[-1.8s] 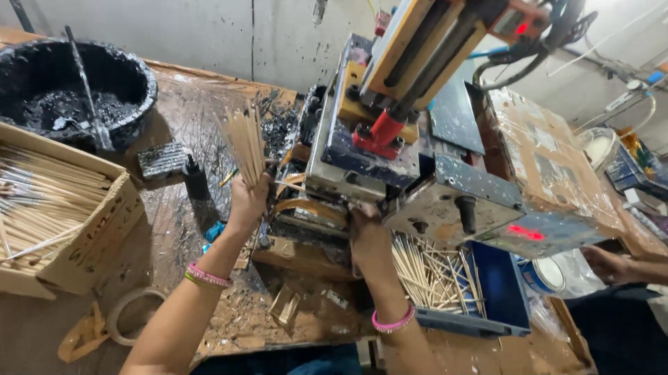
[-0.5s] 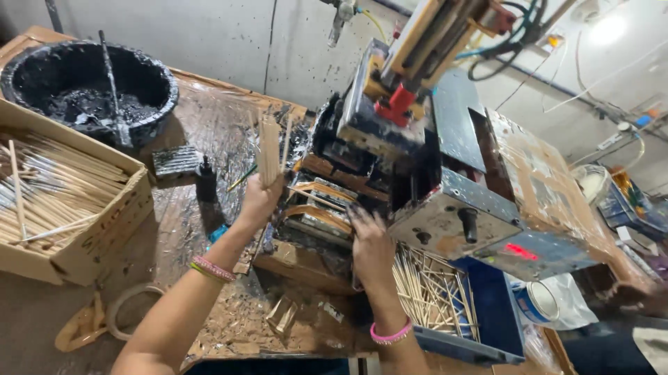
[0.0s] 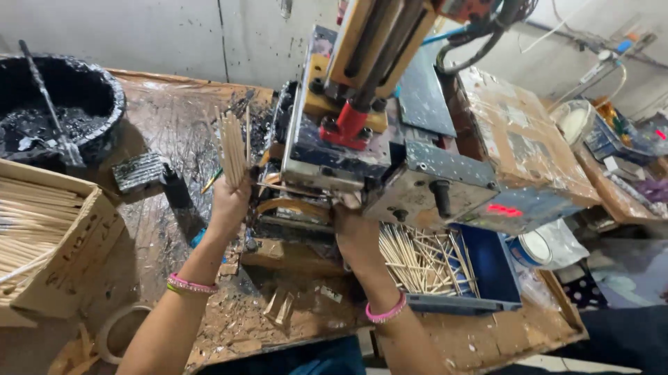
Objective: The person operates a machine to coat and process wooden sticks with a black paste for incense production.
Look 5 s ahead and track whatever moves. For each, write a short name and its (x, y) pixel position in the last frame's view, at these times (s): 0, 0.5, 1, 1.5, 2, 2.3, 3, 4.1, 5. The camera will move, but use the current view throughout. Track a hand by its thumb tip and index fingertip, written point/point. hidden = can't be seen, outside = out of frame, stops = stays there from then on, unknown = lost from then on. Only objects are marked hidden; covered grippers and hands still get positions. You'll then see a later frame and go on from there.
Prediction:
bundle of wooden sticks: (233, 151) (174, 311) (214, 186) (228, 149) (191, 194) (170, 245) (233, 148) (236, 261) (244, 158)
wooden stick: (292, 190) (396, 281) hidden hidden hidden hidden hidden hidden hidden
wooden stick: hidden (209, 285) (288, 230) (300, 186) (309, 227) hidden hidden hidden hidden
wooden stick: hidden hidden hidden hidden hidden (221, 219) (296, 188) hidden hidden
wooden stick: hidden hidden hidden hidden hidden hidden hidden (281, 258) (305, 193)
left hand: (247, 176)/(251, 185) (193, 335)/(198, 323) (232, 214)/(236, 213) (253, 175)/(254, 183) (216, 205)/(222, 206) (196, 262)/(197, 271) (251, 175)/(253, 183) (241, 283)/(241, 283) (259, 179)/(262, 188)
right hand: (340, 209)/(333, 199) (389, 298)/(393, 285) (335, 251)/(330, 234) (347, 215)/(339, 195) (348, 237)/(345, 224) (391, 292)/(397, 281) (341, 215)/(333, 194) (371, 293)/(376, 280) (352, 220)/(342, 198)

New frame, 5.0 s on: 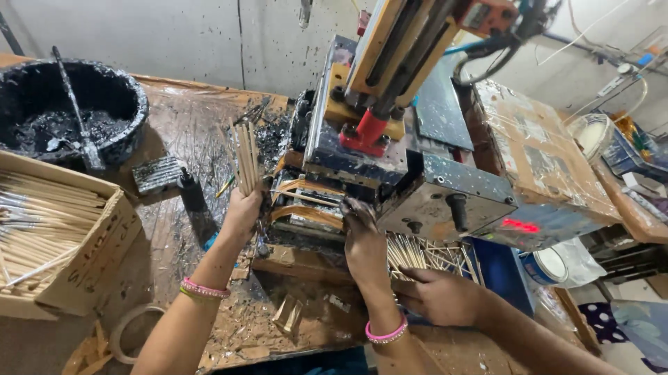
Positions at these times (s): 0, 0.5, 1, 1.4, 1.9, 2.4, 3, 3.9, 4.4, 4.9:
bundle of wooden sticks: (247, 161) (223, 187) (297, 280) (227, 160) (244, 148) (225, 241) (261, 262) (238, 156) (134, 235) (238, 206)
wooden stick: hidden hidden (326, 286) (293, 204) (305, 188) (309, 228) hidden hidden hidden hidden
wooden stick: hidden hidden hidden hidden hidden hidden (304, 272) (304, 194) hidden hidden
wooden stick: hidden hidden hidden hidden hidden hidden hidden hidden (191, 206) (299, 248)
left hand: (262, 184)/(265, 192) (239, 207)/(244, 201) (282, 294)/(291, 277) (241, 190)/(240, 203) (258, 171)/(259, 185) (230, 256)/(230, 260) (247, 285)/(245, 287) (257, 182)/(261, 187) (177, 249)/(187, 253) (236, 238)/(235, 249)
right hand: (354, 227)/(345, 204) (350, 229)/(351, 224) (354, 288)/(356, 272) (343, 232)/(331, 213) (349, 215)/(339, 194) (359, 246)/(357, 233) (341, 267)/(338, 260) (351, 221)/(345, 208) (396, 285)/(401, 272) (355, 262)/(348, 250)

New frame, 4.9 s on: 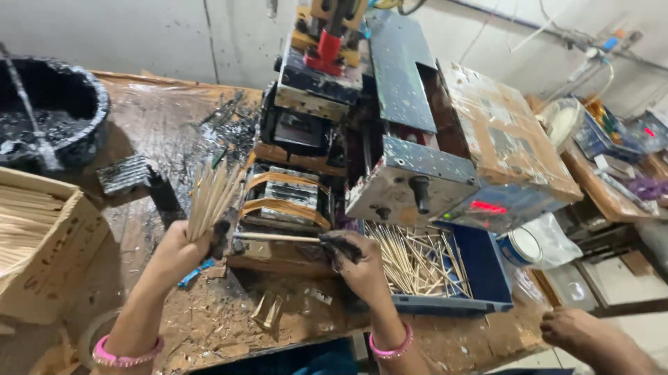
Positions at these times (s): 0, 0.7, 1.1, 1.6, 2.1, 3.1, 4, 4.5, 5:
bundle of wooden sticks: (211, 202) (208, 144) (179, 186) (286, 276) (216, 137) (109, 240) (207, 148) (211, 171) (183, 297)
wooden stick: (278, 237) (258, 177) (285, 205) hidden hidden hidden hidden hidden hidden
wooden stick: hidden hidden hidden (305, 281) (275, 177) hidden hidden hidden hidden
wooden stick: hidden hidden hidden hidden hidden (153, 219) (269, 176) (270, 180) hidden
left hand: (212, 235)/(212, 246) (231, 169)/(234, 180) (201, 204)/(207, 199) (263, 285)/(262, 289) (229, 169)/(232, 177) (153, 251)/(160, 258) (226, 169)/(231, 181) (218, 197)/(221, 208) (197, 309)/(199, 309)
right hand: (334, 246)/(326, 235) (325, 206)/(314, 185) (334, 226)/(329, 210) (337, 270)/(335, 261) (323, 200)/(310, 182) (384, 268)/(387, 255) (318, 196)/(306, 178) (316, 200)/(313, 194) (351, 281)/(357, 265)

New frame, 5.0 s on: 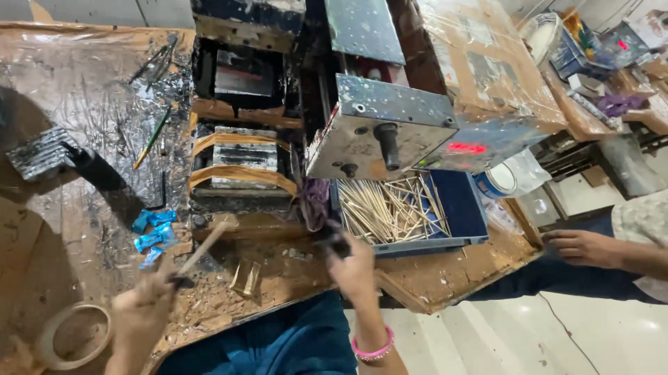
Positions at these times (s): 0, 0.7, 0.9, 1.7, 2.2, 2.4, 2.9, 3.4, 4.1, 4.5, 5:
bundle of wooden sticks: (151, 279) (160, 107) (161, 105) (86, 244) (176, 153) (153, 95) (166, 97) (112, 282) (142, 108) (160, 112) (126, 155)
wooden stick: (204, 248) (245, 144) (246, 141) hidden hidden hidden hidden hidden hidden hidden hidden
wooden stick: hidden hidden hidden (128, 220) (251, 190) (231, 138) (228, 136) hidden hidden hidden hidden
wooden stick: hidden hidden hidden hidden hidden hidden hidden (136, 260) (230, 154) (240, 145) (258, 180)
left hand: (169, 289)/(172, 288) (191, 131)/(194, 146) (191, 134)/(195, 147) (128, 254)/(144, 259) (180, 199)/(181, 208) (177, 137)/(178, 148) (191, 134)/(201, 142) (139, 306)/(143, 282) (169, 153)/(174, 160) (192, 136)/(195, 150) (153, 180)/(161, 169)
right hand: (331, 246)/(336, 228) (299, 162)/(283, 144) (302, 162)/(289, 143) (369, 232)/(374, 219) (311, 203)/(299, 186) (292, 163)/(268, 142) (300, 158)/(287, 141) (373, 224)/(377, 208) (290, 173)/(268, 157) (296, 167)/(283, 148) (325, 193)/(320, 181)

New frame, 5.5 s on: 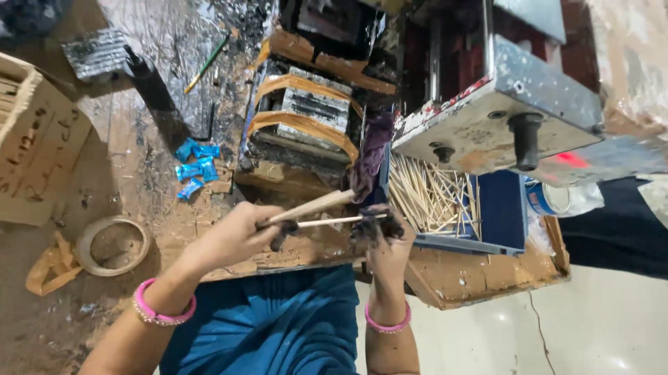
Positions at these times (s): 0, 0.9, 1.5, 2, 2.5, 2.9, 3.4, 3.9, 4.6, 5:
bundle of wooden sticks: (311, 206) (231, 18) (141, 113) (269, 134) (249, 6) (241, 12) (160, 133) hidden hidden hidden
wooden stick: (332, 221) (289, 78) hidden hidden hidden hidden hidden hidden hidden hidden
wooden stick: hidden hidden (177, 117) (309, 184) (315, 84) (310, 86) hidden hidden hidden hidden
wooden stick: hidden hidden hidden hidden hidden hidden (187, 121) (303, 135) (300, 83) (307, 91)
wooden stick: hidden hidden hidden hidden hidden hidden hidden (248, 61) (254, 10) (247, 13)
left hand: (273, 224)/(279, 224) (259, 58)/(258, 76) (170, 146)/(181, 144) (250, 167)/(256, 176) (269, 61)/(266, 79) (258, 59)/(259, 77) (176, 172)/(189, 164) (239, 112)/(242, 126) (255, 60)/(256, 70) (251, 60)/(253, 76)
right hand: (369, 219)/(370, 208) (365, 131)/(360, 106) (419, 214)/(427, 205) (371, 193)/(368, 185) (361, 131)/(355, 104) (360, 119)/(358, 104) (404, 220)/(410, 205) (366, 167)/(360, 148) (361, 125)/(357, 103) (361, 131)/(358, 107)

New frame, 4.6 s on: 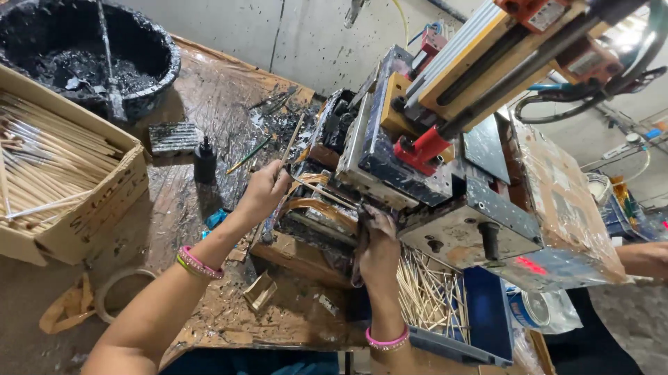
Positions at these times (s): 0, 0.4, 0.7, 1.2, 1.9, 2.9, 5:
wooden stick: (324, 193) (325, 197) (325, 200) (327, 195) (321, 198) (315, 335) (315, 335)
wooden stick: (292, 141) (286, 141) (284, 142) (283, 143) (263, 154) (320, 198) hidden
left hand: (286, 172)/(284, 178) (282, 172)/(281, 182) (282, 171)/(282, 186) (281, 173)/(283, 186) (260, 182)/(268, 189) (281, 177)/(281, 189) outside
right hand: (365, 226)/(363, 210) (363, 231)/(361, 213) (363, 236)/(360, 214) (366, 235)/(363, 211) (359, 237)/(357, 227) (368, 232)/(358, 210) unknown

